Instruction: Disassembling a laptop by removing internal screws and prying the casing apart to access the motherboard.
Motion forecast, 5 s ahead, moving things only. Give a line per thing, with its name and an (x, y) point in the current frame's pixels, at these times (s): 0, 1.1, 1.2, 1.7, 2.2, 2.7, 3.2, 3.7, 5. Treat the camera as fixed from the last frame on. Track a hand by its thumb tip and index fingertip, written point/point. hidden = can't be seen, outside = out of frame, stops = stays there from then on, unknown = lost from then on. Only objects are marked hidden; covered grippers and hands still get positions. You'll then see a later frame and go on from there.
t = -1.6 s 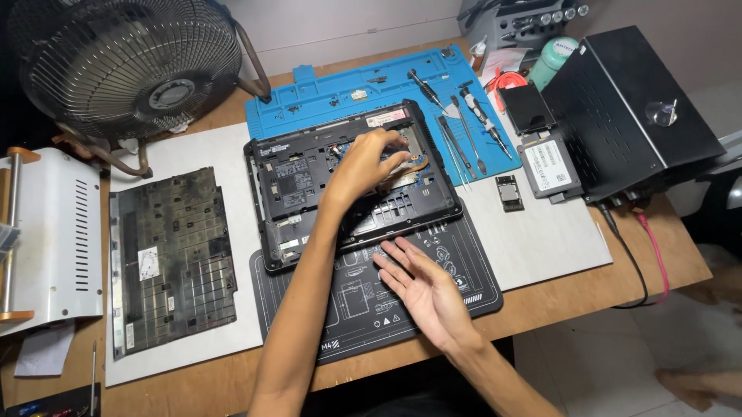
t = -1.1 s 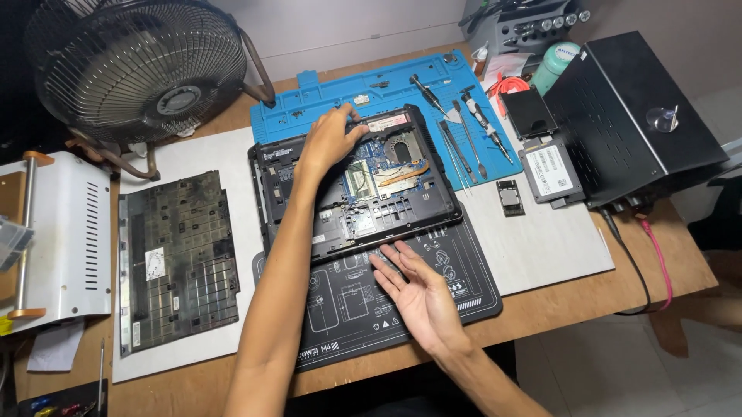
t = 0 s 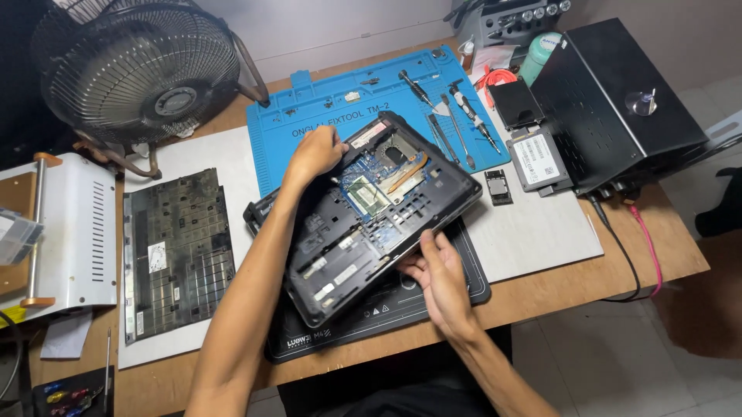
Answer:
gray HP laptop: (365, 214) (379, 182) (371, 181) (346, 181) (324, 182) (328, 175) (342, 173) (332, 192) (353, 220)
left hand: (346, 149)/(339, 153) (338, 249)/(328, 240) (342, 250)/(326, 242) (319, 246)/(325, 244) (243, 264)/(247, 256) (308, 174)/(289, 142) (308, 182)/(295, 152) (343, 225)/(304, 214) (348, 319)/(349, 312)
right hand: (427, 228)/(415, 221) (370, 149)/(359, 114) (352, 147)/(341, 109) (327, 168)/(307, 133) (327, 173)/(313, 135) (326, 173)/(305, 130) (383, 121)/(377, 134) (364, 78)/(370, 79) (425, 98)/(431, 86)

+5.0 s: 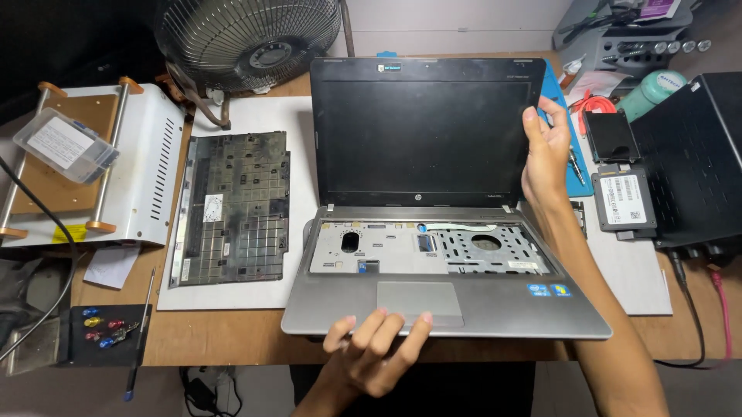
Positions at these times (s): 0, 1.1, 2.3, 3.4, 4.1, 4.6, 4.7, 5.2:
gray HP laptop: (431, 220) (433, 186) (413, 155) (420, 160) (413, 160) stops
left hand: (422, 323)/(426, 317) (418, 184)/(420, 150) (455, 105)/(440, 83) (472, 105)/(459, 76) stops
right hand: (530, 111)/(535, 100) (555, 125)/(540, 113) (543, 176)/(546, 167) (539, 112)/(535, 119) (544, 129)/(546, 132) (540, 126)/(537, 134) (540, 125)/(537, 134) (610, 56)/(605, 108)

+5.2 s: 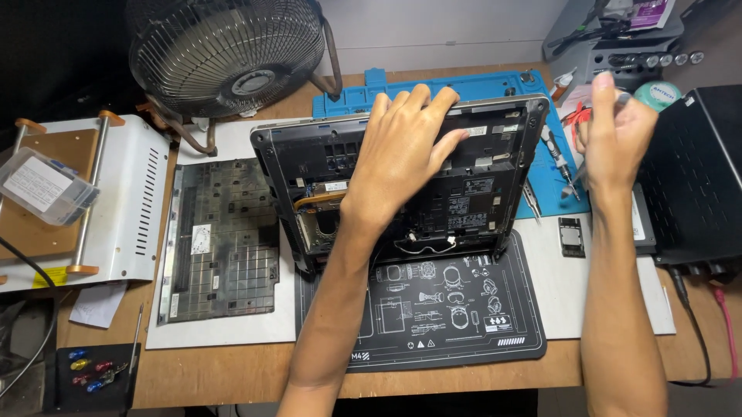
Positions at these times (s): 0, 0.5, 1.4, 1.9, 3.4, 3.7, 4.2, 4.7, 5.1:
metal pry tool: (603, 122) (570, 141) (670, 94) (650, 79) (640, 80) (636, 87) (634, 94) (632, 96) (632, 79)
left hand: (463, 133)/(449, 106) (465, 135)/(461, 97) (470, 129)/(462, 106) (470, 119)/(463, 109) (435, 124)/(466, 110) (454, 111)/(464, 113) (455, 113)/(468, 113) stops
right hand: (602, 76)/(600, 128) (549, 166)/(534, 174) (622, 82)/(620, 88) (602, 76)/(598, 78) (570, 81)/(574, 92) (564, 88)/(566, 96) (576, 101)/(559, 99) (570, 103)/(549, 97) (561, 89)/(555, 93)

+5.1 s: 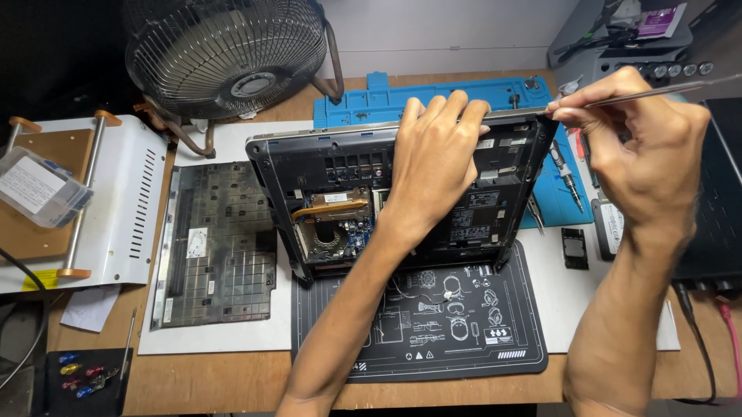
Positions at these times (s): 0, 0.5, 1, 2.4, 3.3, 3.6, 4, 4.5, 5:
metal pry tool: (647, 94) (644, 78) (639, 64) (617, 101) (603, 116) (593, 124) (597, 121) (595, 124) (568, 121)
left hand: (465, 123)/(477, 123) (467, 124)/(479, 118) (440, 139)/(472, 121) (444, 121)/(469, 119) (450, 129)/(436, 122) (444, 133)/(431, 115) (450, 134)/(442, 114) (450, 134)/(443, 119) (452, 133)/(446, 118)
right hand: (572, 101)/(565, 106) (565, 89)/(579, 98) (573, 76)/(576, 90) (526, 113)/(536, 107) (513, 116)/(517, 113) (505, 119)/(508, 117) (503, 120)/(508, 115) (501, 117)/(508, 120) (494, 111)/(490, 115)

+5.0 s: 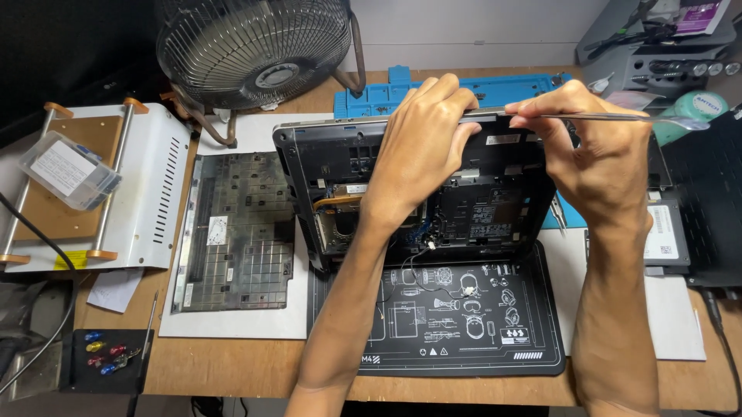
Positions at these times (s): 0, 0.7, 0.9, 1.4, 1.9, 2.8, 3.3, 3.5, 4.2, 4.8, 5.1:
metal pry tool: hidden hidden hidden (659, 48) (625, 123) (580, 177) (584, 172) (585, 173) hidden hidden hidden
left hand: (478, 128)/(473, 112) (442, 131)/(464, 118) (447, 135)/(468, 120) (405, 124)/(407, 106) (411, 122)/(419, 115) (427, 140)/(429, 125) (426, 144)/(432, 122) (424, 145)/(432, 126) (420, 154)/(426, 148) (424, 130)/(437, 121) (416, 126)/(439, 127)
right hand: (526, 106)/(522, 110) (515, 99)/(527, 105) (521, 91)/(532, 96) (613, 53)/(635, 57) (614, 150)/(599, 135) (574, 186)/(576, 186) (569, 189)/(574, 188) (569, 189)/(575, 186) (573, 190)/(575, 187) (565, 187)/(576, 184) (567, 187)/(576, 185)

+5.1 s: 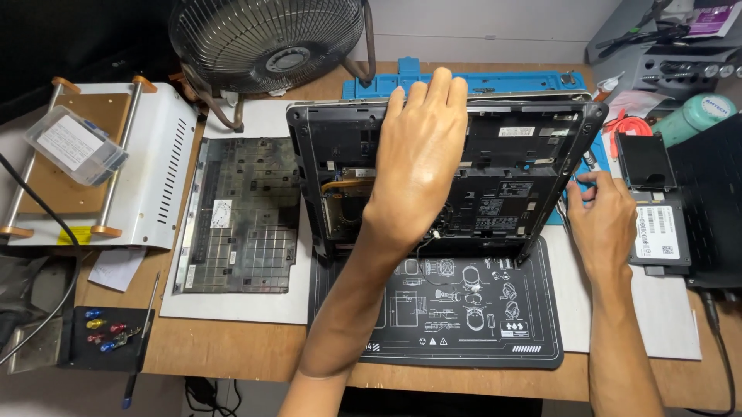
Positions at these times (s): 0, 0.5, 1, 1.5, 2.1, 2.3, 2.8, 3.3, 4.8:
gray HP laptop: (441, 183) (443, 191) (448, 200) (450, 220) (446, 243) (445, 246) (443, 254) (442, 267) (426, 191)
left hand: (429, 113)/(452, 114) (426, 128)/(454, 127) (431, 159)/(461, 144) (456, 235)/(471, 219) (458, 276)/(474, 275) (461, 286)/(475, 289) (467, 329)/(479, 327) (459, 357)/(474, 364) (415, 319)/(418, 295)
right hand: (573, 184)/(582, 182) (586, 191)/(587, 184) (592, 197)/(591, 200) (598, 167)/(597, 159) (563, 266)/(553, 249) (555, 291)/(541, 264) (561, 315)/(551, 284) (464, 135)/(481, 93) (456, 88)/(494, 96)

